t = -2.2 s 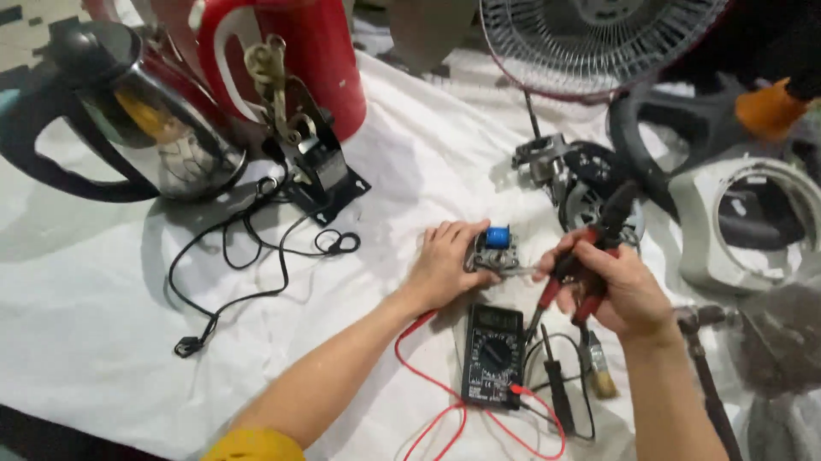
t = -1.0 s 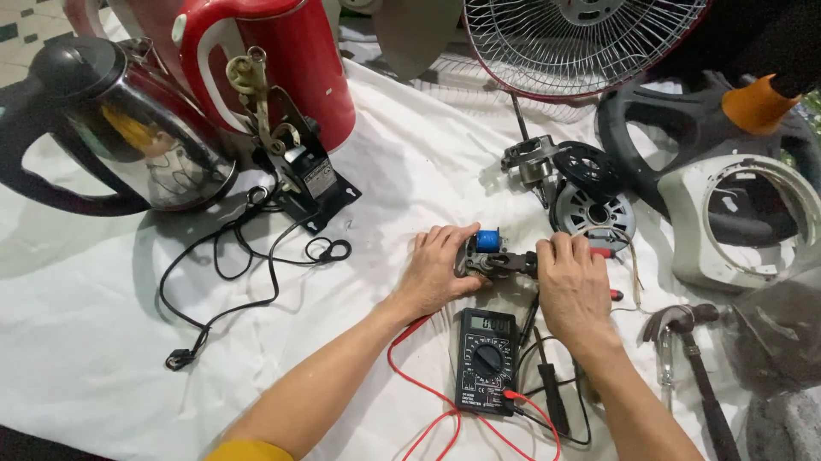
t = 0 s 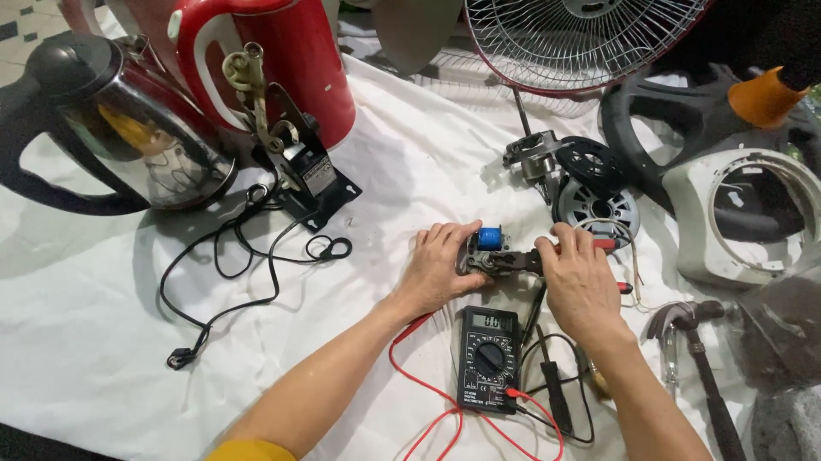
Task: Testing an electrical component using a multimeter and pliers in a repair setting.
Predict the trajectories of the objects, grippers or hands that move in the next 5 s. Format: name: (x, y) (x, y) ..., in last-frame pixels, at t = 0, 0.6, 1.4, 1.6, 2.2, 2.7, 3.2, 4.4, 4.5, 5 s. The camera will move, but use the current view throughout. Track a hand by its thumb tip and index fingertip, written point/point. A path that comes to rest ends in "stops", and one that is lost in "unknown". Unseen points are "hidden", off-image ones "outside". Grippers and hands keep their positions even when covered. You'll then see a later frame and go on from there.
red and black pliers: (539, 261) (535, 286) (533, 268) (523, 294) (667, 317) (647, 332) (648, 362) stops
black multimeter probe: (535, 310) (535, 310) (535, 310) (535, 310) (535, 310) (535, 310) (535, 310) (616, 316) (681, 312) outside
left hand: (485, 282)/(479, 222) (480, 280)/(478, 222) (479, 281)/(478, 222) (484, 279)/(476, 225) (491, 286)/(478, 222) (492, 284)/(479, 222) (493, 280)/(478, 223) (465, 248)/(458, 235) (452, 269)/(439, 263) (493, 356)/(487, 337)
right hand: (561, 262)/(545, 248) (549, 298)/(549, 280) (551, 266)/(547, 249) (535, 290)/(539, 279) (653, 332)/(665, 303) (619, 331)/(658, 324) (554, 355)/(568, 363) (619, 297)/(610, 301) (682, 286)/(677, 304) outside

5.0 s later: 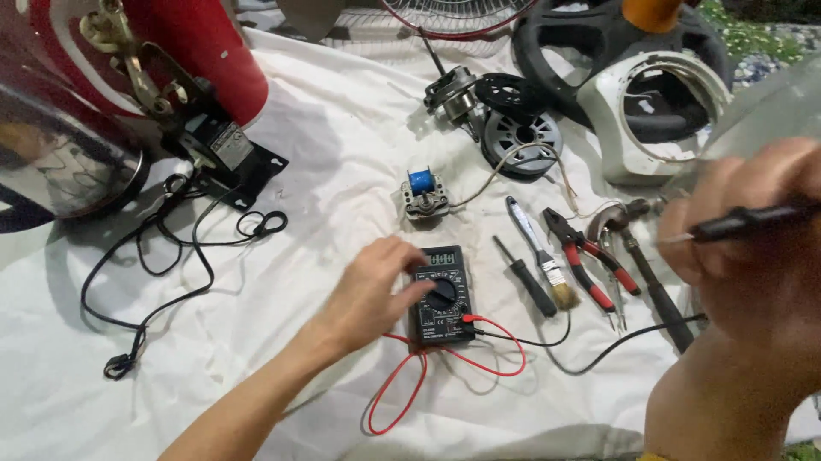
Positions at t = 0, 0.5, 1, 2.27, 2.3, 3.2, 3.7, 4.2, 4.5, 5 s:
black multimeter probe: (750, 222) (570, 153) (485, 170) (474, 181) (473, 180) (463, 198) (427, 228) (392, 257) (401, 257) (436, 224)
red multimeter probe: (366, 271) (371, 271) (375, 270) (424, 209) (424, 208) (409, 222) (353, 190) (356, 198) (385, 202) (418, 223)
left hand: (433, 285)/(424, 267) (395, 250)/(397, 243) (371, 296)/(357, 283) (386, 243)/(390, 243) (385, 242)/(390, 241) (385, 231)/(397, 229) (349, 213)/(348, 212) (357, 216)/(358, 216) (371, 223)/(378, 224) (385, 230)/(389, 227)
right hand: outside/(766, 233) (523, 153)/(535, 145) (470, 167)/(471, 166) (448, 178)/(453, 170) (448, 178)/(453, 170) (428, 194)/(436, 186) (404, 245)/(398, 253) (375, 273)/(383, 276) (381, 260)/(391, 269) (413, 215)/(410, 220)

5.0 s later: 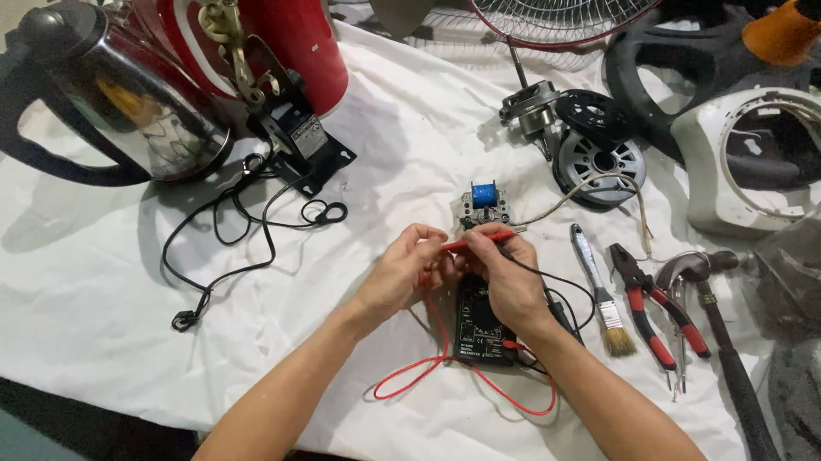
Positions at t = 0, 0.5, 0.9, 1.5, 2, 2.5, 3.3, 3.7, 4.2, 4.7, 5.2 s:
black multimeter probe: (493, 245) (480, 239) (486, 242) (531, 214) (531, 207) (550, 189) (548, 190) (549, 188) (551, 193) stops
red multimeter probe: (475, 241) (475, 240) (446, 221) (430, 193) (441, 196) (436, 193) stops
left hand: (439, 242)/(443, 239) (449, 249)/(453, 233) (431, 215)/(443, 211) (420, 176)/(433, 192) (449, 191)/(450, 195) (440, 189)/(445, 193) (440, 184)/(446, 186) stops
right hand: (470, 231)/(466, 235) (477, 229)/(473, 237) (473, 223)/(460, 233) (550, 190)/(532, 202) (510, 214)/(517, 200) (543, 179)/(536, 188) (533, 185)/(528, 187) (537, 181)/(528, 187) (540, 185)/(531, 188) (539, 187)/(529, 191) (540, 187)/(527, 196)

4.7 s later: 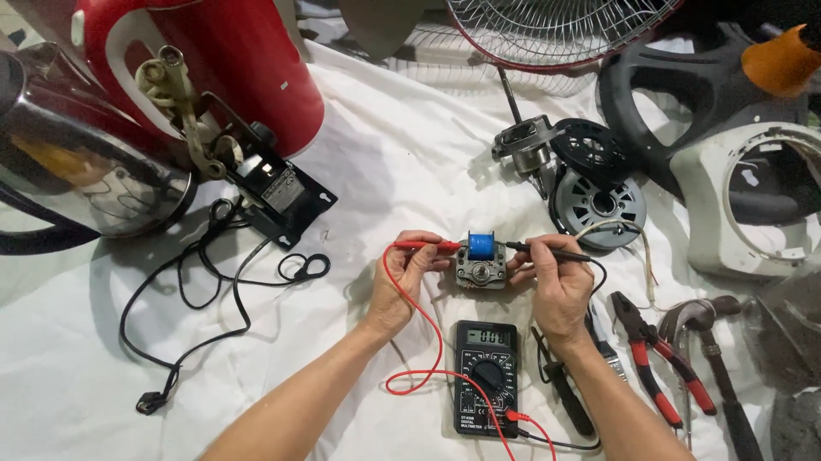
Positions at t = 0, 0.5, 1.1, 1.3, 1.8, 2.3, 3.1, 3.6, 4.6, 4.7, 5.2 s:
right hand: (538, 242)/(527, 244) (540, 243)/(525, 249) (538, 240)/(526, 249) (537, 241)/(524, 252) (533, 241)/(523, 253) (535, 240)/(524, 252) (522, 247)/(513, 256) (539, 241)/(529, 248) (535, 251)/(529, 255) stops

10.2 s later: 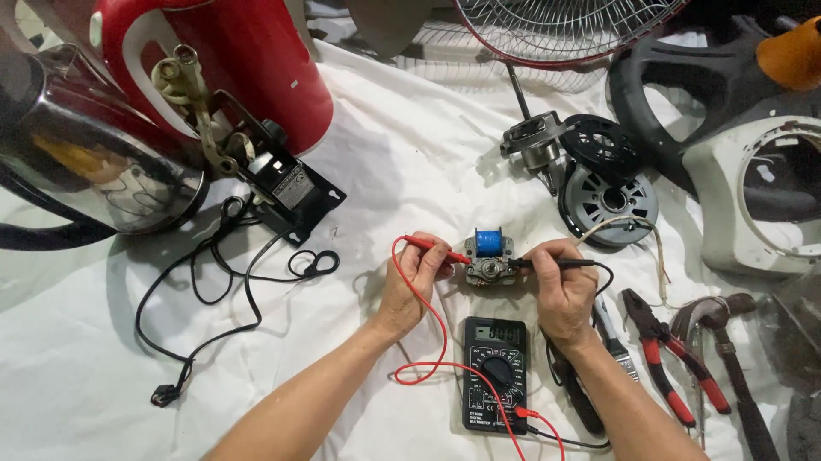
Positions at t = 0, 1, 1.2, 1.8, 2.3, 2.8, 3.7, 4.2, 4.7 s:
black multimeter probe: (553, 262) (560, 266) (557, 270) (552, 283) (534, 303) (561, 295) (545, 298) stops
left hand: (445, 242)/(450, 250) (446, 244)/(451, 255) (447, 245)/(452, 257) (451, 244)/(456, 255) (449, 244)/(453, 254) (448, 242)/(454, 254) (458, 253)/(462, 256) stops
right hand: (542, 247)/(528, 261) (550, 248)/(532, 264) (551, 250)/(533, 262) (530, 264)/(519, 278) (500, 284)/(499, 285) (526, 276)/(515, 276) (517, 280)/(513, 279) (517, 280)/(514, 280) (524, 275)/(517, 279)

